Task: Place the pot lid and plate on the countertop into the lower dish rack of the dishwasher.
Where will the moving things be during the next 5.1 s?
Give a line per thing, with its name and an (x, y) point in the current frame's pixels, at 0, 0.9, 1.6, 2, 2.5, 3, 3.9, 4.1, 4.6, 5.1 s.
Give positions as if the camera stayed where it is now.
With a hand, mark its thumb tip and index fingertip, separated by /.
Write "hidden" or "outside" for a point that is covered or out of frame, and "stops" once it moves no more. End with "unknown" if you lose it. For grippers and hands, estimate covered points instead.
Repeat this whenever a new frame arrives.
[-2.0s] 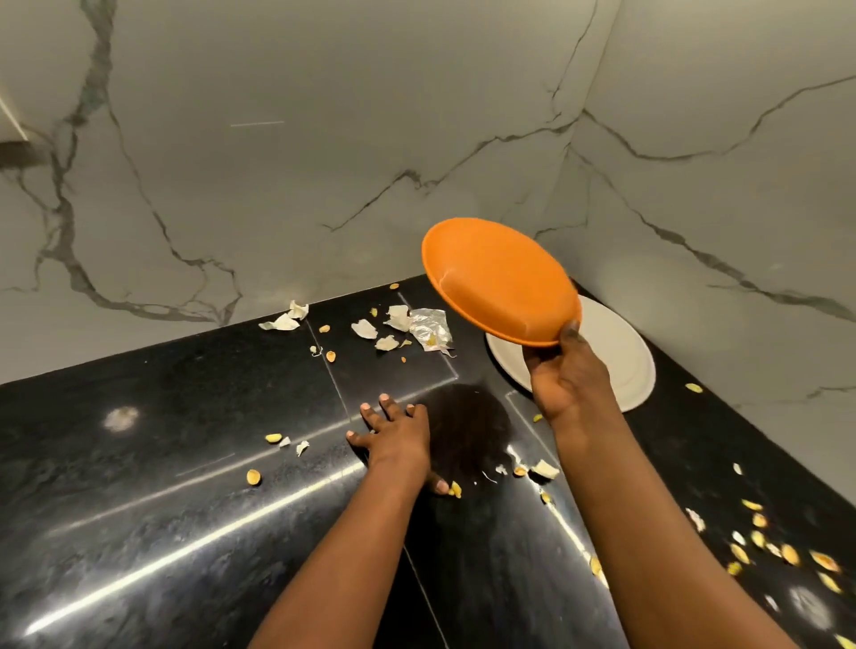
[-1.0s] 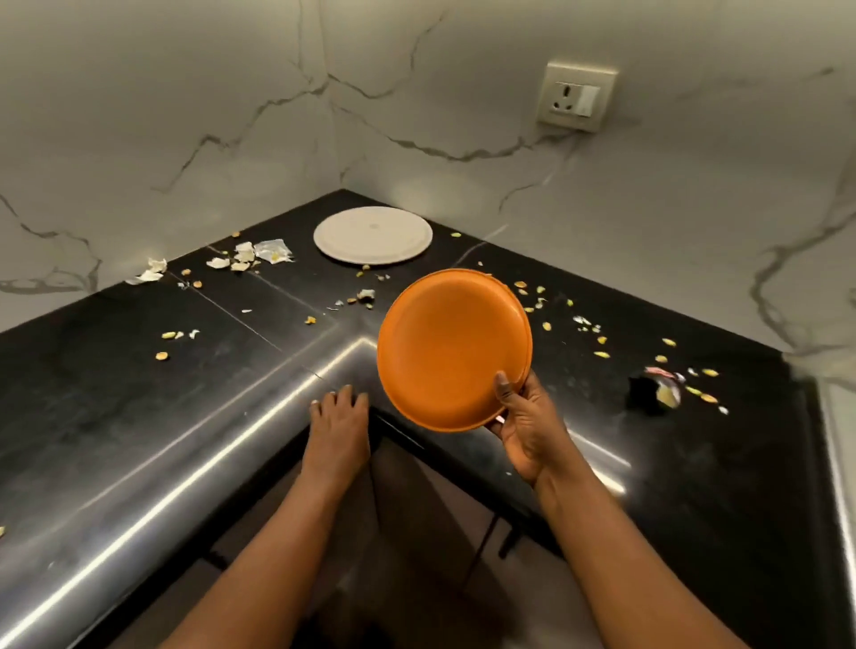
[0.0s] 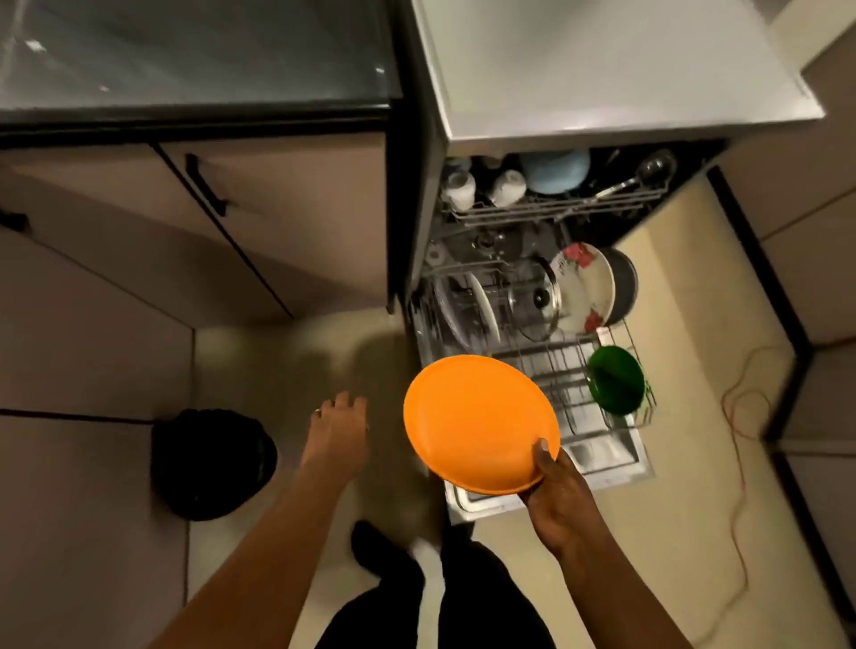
orange plate: (480, 423) (601, 373) (586, 387) stops
left hand: (361, 422)/(358, 403) (534, 467)/(526, 432) (529, 452)/(529, 429) (531, 415)/(527, 399) (332, 383)/(328, 353) outside outside outside outside outside
right hand: (536, 433)/(536, 429) (629, 399)/(610, 399) (610, 423)/(599, 425) (582, 449)/(577, 442) (476, 408)/(466, 407) (250, 267)/(236, 265) outside outside outside outside

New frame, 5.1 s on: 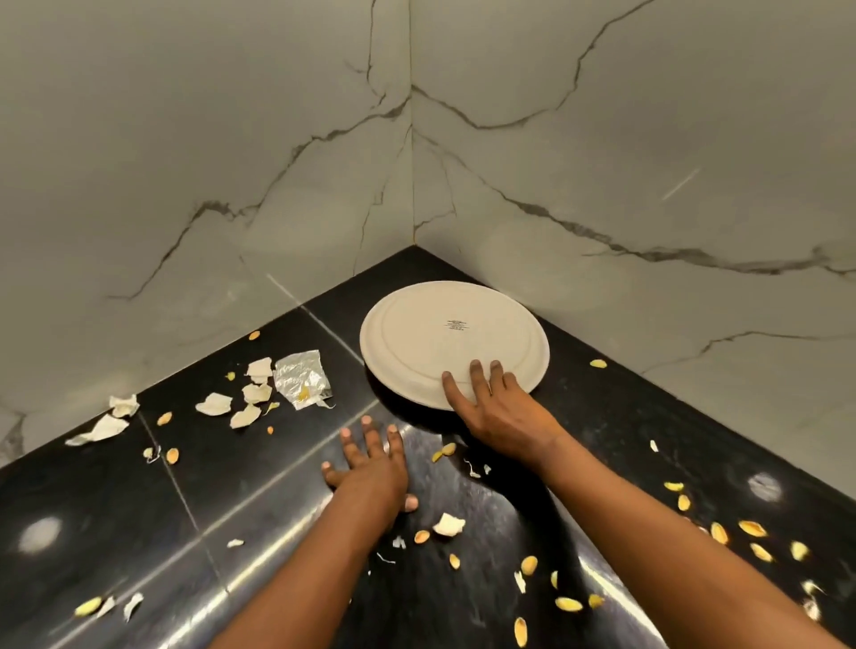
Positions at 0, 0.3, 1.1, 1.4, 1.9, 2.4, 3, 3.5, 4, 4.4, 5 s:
white plate with green leaf pattern: (455, 343) (446, 313) (541, 309) (651, 384) outside hidden hidden hidden hidden hidden hidden
left hand: (412, 498)/(389, 423) (413, 498)/(390, 424) (400, 494)/(400, 452) (409, 536)/(395, 489) outside unknown
right hand: (472, 405)/(463, 373) (498, 339)/(485, 309) (612, 373)/(619, 371) (756, 473)/(769, 470) outside unknown

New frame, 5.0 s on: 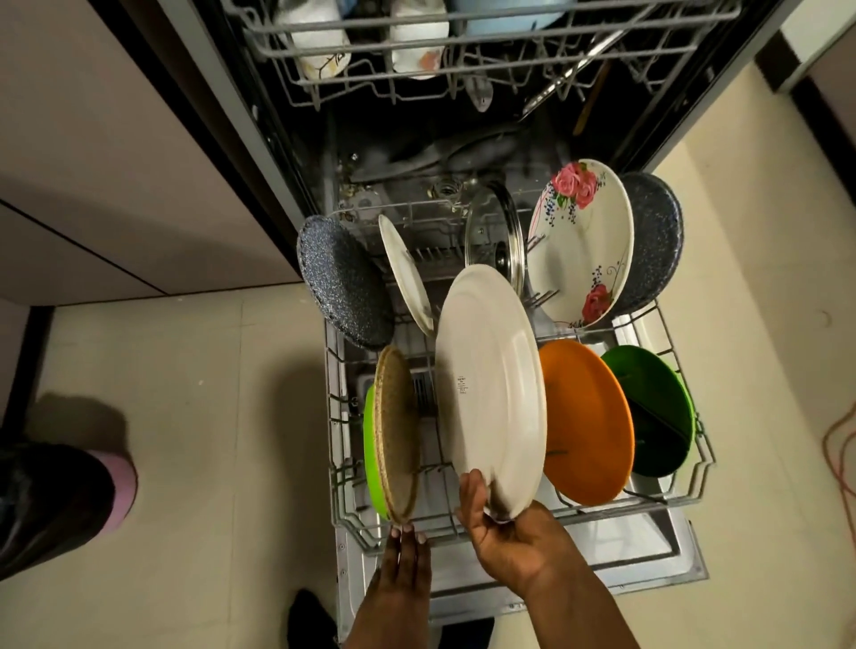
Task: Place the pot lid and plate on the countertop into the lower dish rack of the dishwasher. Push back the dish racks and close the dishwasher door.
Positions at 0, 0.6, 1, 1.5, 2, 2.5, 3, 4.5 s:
white plate with green leaf pattern: (490, 388) (451, 151) stops
lower wire dish rack: (502, 381) (502, 381) (502, 381) (520, 380) (508, 337) (484, 252) (472, 200) (461, 188)
left hand: (405, 567)/(407, 540) (403, 559)/(408, 537) (437, 622)/(435, 561) (512, 558)/(501, 556) (481, 529)/(488, 495) (465, 392)/(467, 368) (443, 279)/(451, 261) (450, 341)/(442, 326)
right hand: (488, 477)/(459, 481) (527, 530)/(490, 555) (606, 576)/(609, 572) (587, 543)/(584, 520) (574, 506)/(573, 479) (552, 357)/(547, 357) (530, 256)/(527, 262) (511, 365)/(505, 340)

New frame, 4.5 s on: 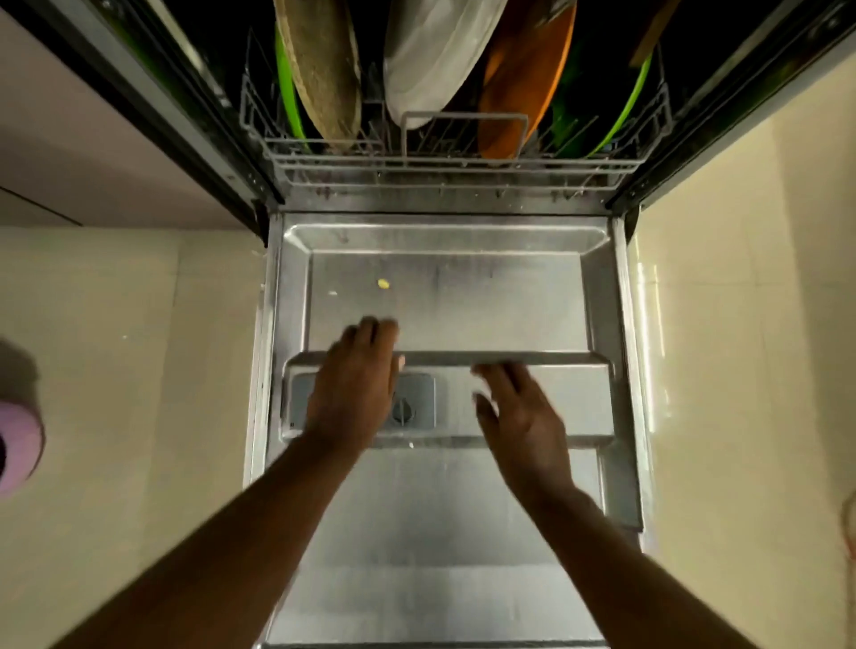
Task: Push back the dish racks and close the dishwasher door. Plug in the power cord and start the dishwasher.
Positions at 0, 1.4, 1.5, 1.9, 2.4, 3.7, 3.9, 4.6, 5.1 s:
dishwasher door: (448, 435) (459, 474) (463, 486) (537, 589) hidden outside outside outside outside
left hand: (398, 356)/(391, 333) outside outside unknown
right hand: (475, 400)/(473, 365) outside/(485, 645) outside unknown

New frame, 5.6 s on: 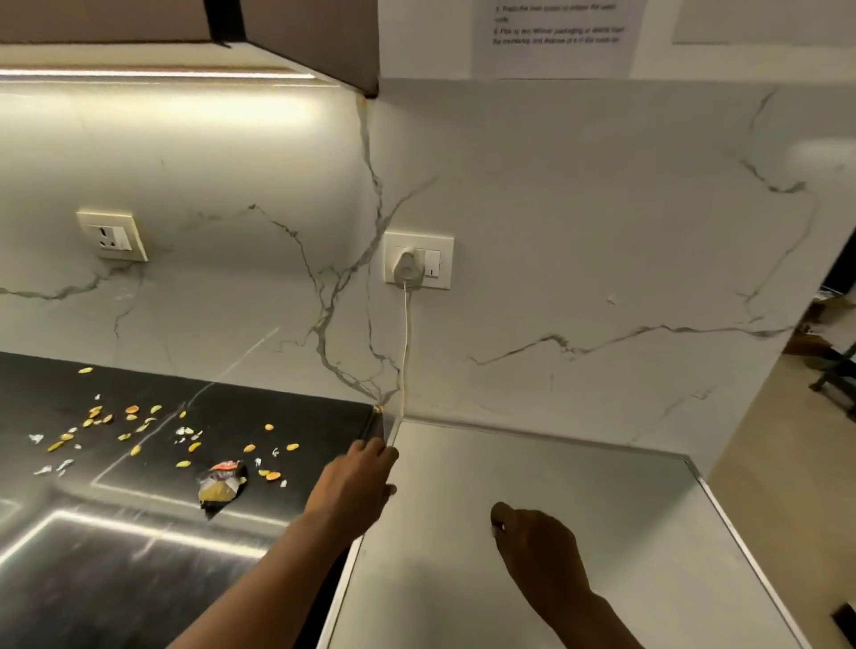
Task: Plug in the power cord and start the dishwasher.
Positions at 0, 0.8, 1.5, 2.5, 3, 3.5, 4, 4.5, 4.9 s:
left hand: (401, 481)/(402, 447) (409, 342)/(415, 302) (406, 349)/(418, 316) (377, 447)/(393, 420) (353, 645)/(357, 623) outside outside outside outside
right hand: (503, 574)/(508, 555) (447, 336)/(443, 288) (451, 332)/(446, 282) (443, 478)/(435, 468) outside outside outside outside outside

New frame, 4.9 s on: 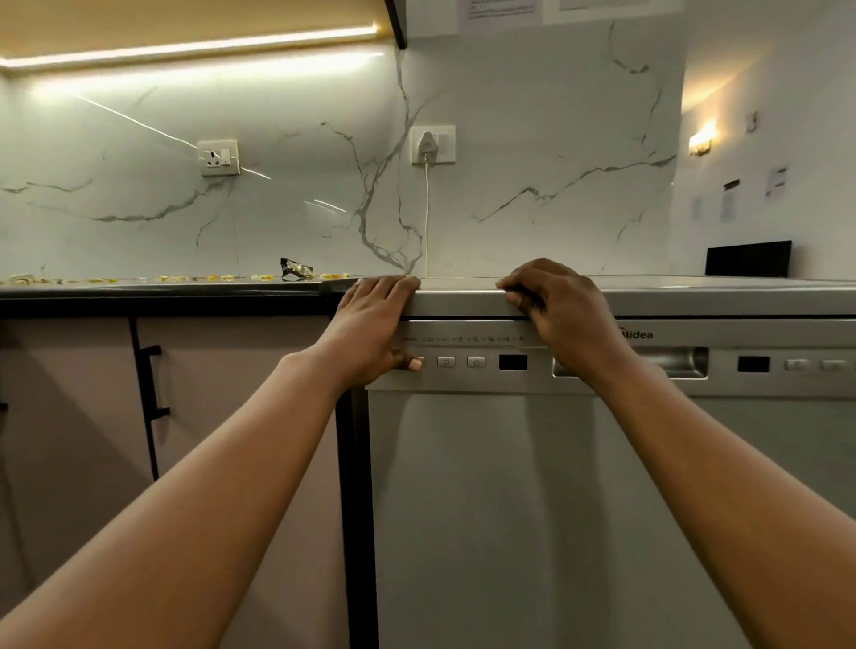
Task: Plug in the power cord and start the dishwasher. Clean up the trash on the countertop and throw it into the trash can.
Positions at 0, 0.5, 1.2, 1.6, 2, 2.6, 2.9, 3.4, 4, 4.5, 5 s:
crumpled snack wrapper: (296, 269) (296, 269) (296, 269) (296, 269) (296, 269) (296, 269) (296, 269) (296, 269) (296, 269) (296, 269) (247, 265)
left hand: (423, 362)/(421, 276) (424, 359)/(419, 276) (404, 394)/(416, 277) (403, 398)/(414, 280) (401, 400)/(413, 284) (418, 294)/(419, 285) (418, 273)/(414, 277) (395, 263)/(412, 275) (307, 236)/(317, 243) (196, 270)/(194, 260) (182, 254)/(165, 279)
right hand: (512, 291)/(502, 283) (511, 293)/(504, 285) (542, 297)/(554, 281) (541, 300)/(555, 281) (542, 299)/(557, 279) (557, 285)/(556, 287) (561, 272)/(554, 281) (533, 235)/(538, 256) (389, 249)/(401, 252) (315, 250)/(351, 257) (245, 256)/(271, 270)

